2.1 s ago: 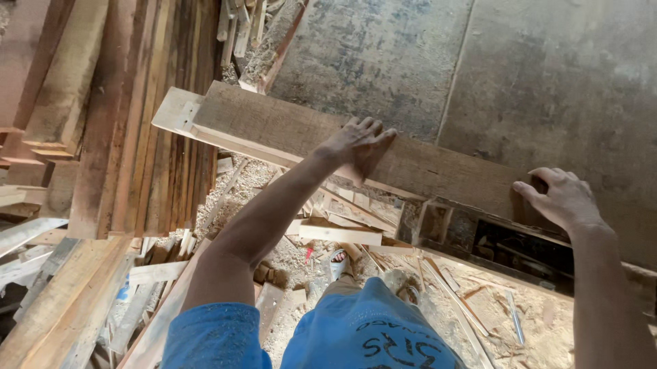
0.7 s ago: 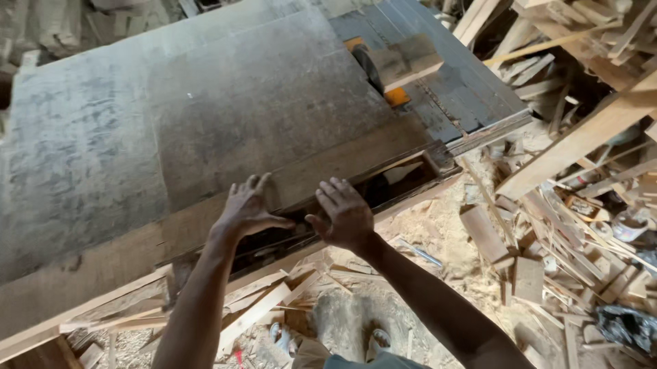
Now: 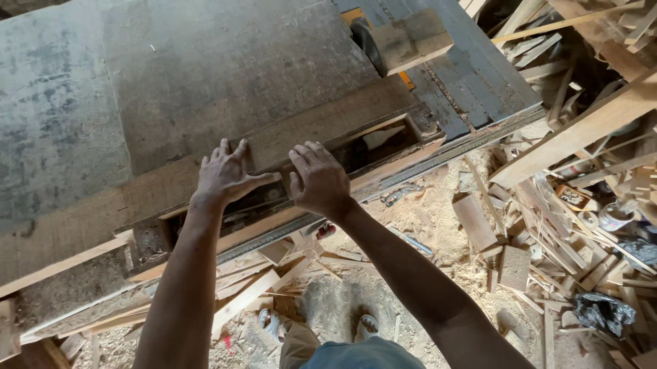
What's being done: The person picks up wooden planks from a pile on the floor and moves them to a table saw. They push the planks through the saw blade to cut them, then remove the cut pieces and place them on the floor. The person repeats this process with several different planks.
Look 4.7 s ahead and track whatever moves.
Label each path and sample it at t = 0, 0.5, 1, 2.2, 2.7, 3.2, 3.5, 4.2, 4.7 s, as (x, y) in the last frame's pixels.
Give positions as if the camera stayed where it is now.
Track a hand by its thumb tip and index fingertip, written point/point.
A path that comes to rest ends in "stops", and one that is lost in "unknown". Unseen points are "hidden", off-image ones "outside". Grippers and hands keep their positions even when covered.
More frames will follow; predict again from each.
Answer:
light brown wooden plank with a knot: (164, 193) (161, 168) (157, 159) (144, 144) (137, 137) (136, 129) (135, 123) (134, 128) (137, 139)
wooden saw sled with box-shaped fence: (272, 200) (266, 177) (259, 169) (248, 152) (244, 145) (241, 137) (240, 131) (244, 129) (253, 141)
left hand: (281, 182)/(246, 145) (268, 166)/(238, 130) (265, 153)/(234, 120) (259, 136)/(230, 106) (260, 129)/(230, 100) (258, 117)/(226, 91) (256, 114)/(225, 89) (233, 91)/(210, 97) (243, 115)/(217, 113)
right hand: (294, 180)/(291, 158) (284, 163)/(282, 141) (275, 153)/(277, 129) (269, 137)/(270, 114) (269, 130)/(270, 106) (268, 120)/(269, 98) (269, 115)/(268, 92) (268, 117)/(268, 93) (266, 133)/(273, 111)

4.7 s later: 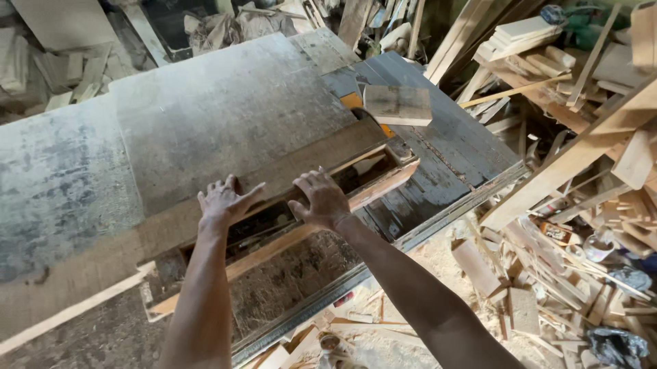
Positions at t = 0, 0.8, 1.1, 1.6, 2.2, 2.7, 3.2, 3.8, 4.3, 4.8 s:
light brown wooden plank with a knot: (169, 228) (180, 281) (185, 282) (238, 249) (230, 258) (194, 239) (207, 345) outside outside outside
wooden saw sled with box-shaped fence: (279, 217) (303, 271) (303, 272) (313, 270) (313, 270) (313, 270) (313, 270) hidden hidden hidden
left hand: (269, 194)/(240, 193) (296, 240)/(261, 234) (282, 240)/(255, 234) (159, 280)/(154, 279) (135, 268)/(123, 301) (33, 362)/outside outside outside outside outside
right hand: (292, 209)/(296, 188) (320, 257)/(327, 237) (281, 238)/(287, 227) (267, 251)/(274, 224) (273, 231)/(291, 214) unknown

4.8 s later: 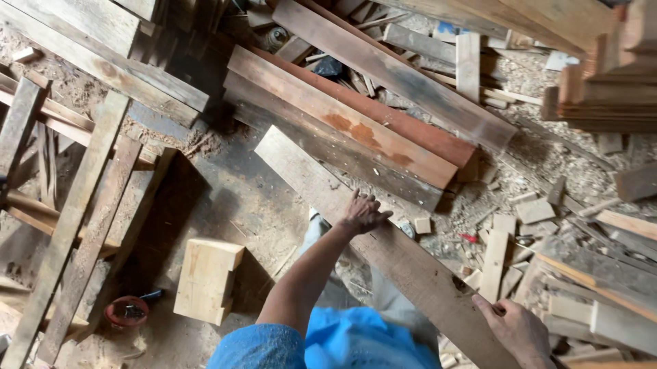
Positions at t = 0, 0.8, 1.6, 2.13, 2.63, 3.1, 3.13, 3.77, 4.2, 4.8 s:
light brown wooden plank with a knot: (395, 256) (350, 179) (425, 202) stops
left hand: (396, 220)/(379, 219) (360, 193)/(357, 168) (362, 262)/(355, 249) (468, 220)/(457, 200) (650, 157)/outside outside outside (647, 75)/outside outside outside
right hand: (477, 304)/(496, 333) (370, 161)/(383, 173) (429, 280)/(428, 291) (552, 295)/(547, 283) outside outside outside outside outside unknown

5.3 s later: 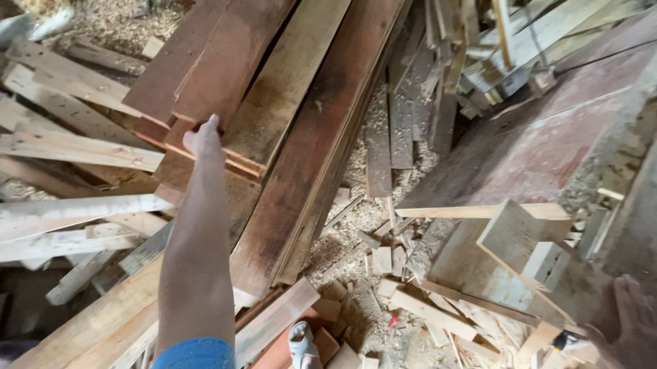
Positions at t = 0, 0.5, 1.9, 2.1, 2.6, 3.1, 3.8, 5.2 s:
reddish-brown wooden plank: (234, 49) (278, 139) outside outside outside outside hidden outside
left hand: (216, 110)/(199, 124) (282, 132)/(277, 146) outside outside/(503, 352) (438, 363)/(449, 310) outside outside outside
right hand: (583, 327)/(621, 282) (527, 294)/(563, 269) outside outside outside unknown

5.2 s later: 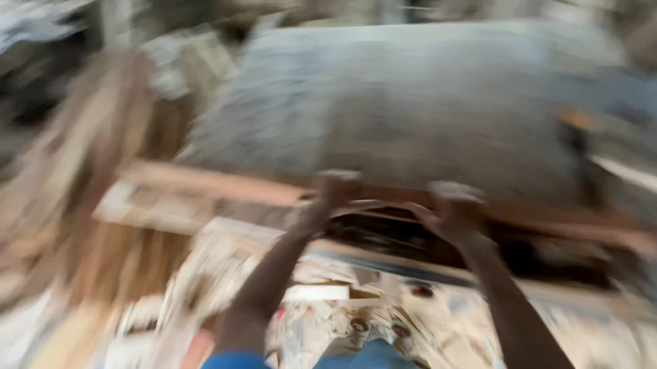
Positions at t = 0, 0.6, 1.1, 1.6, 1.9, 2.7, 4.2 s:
reddish-brown wooden plank: (385, 200) (341, 186) (361, 192) (390, 206) (399, 208) (403, 217) (384, 230)
left hand: (358, 196)/(346, 199) (391, 212)/(367, 198) (417, 222)/(391, 209) (422, 204)/(401, 200) (413, 197)/(398, 173) (400, 190)/(368, 200) (391, 197)/(366, 197)
right hand: (423, 210)/(440, 203) (433, 210)/(461, 214) (469, 228)/(501, 233) (458, 217)/(477, 218) (436, 215)/(454, 209) (435, 224)/(450, 215) (454, 245)/(466, 234)

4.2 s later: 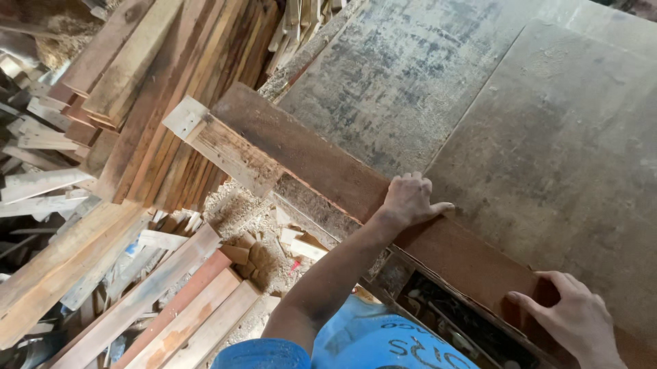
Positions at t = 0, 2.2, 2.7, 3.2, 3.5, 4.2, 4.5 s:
reddish-brown wooden plank: (431, 241) (514, 277) (513, 293) (520, 291) (540, 308) (553, 291) (546, 279)
wooden saw sled with box-shaped fence: (503, 343) (503, 343) (503, 343) (509, 331) (510, 331) (521, 321) (529, 319)
right hand: (515, 294)/(537, 281) (476, 276)/(501, 262) (549, 276)/(553, 270) outside outside outside outside

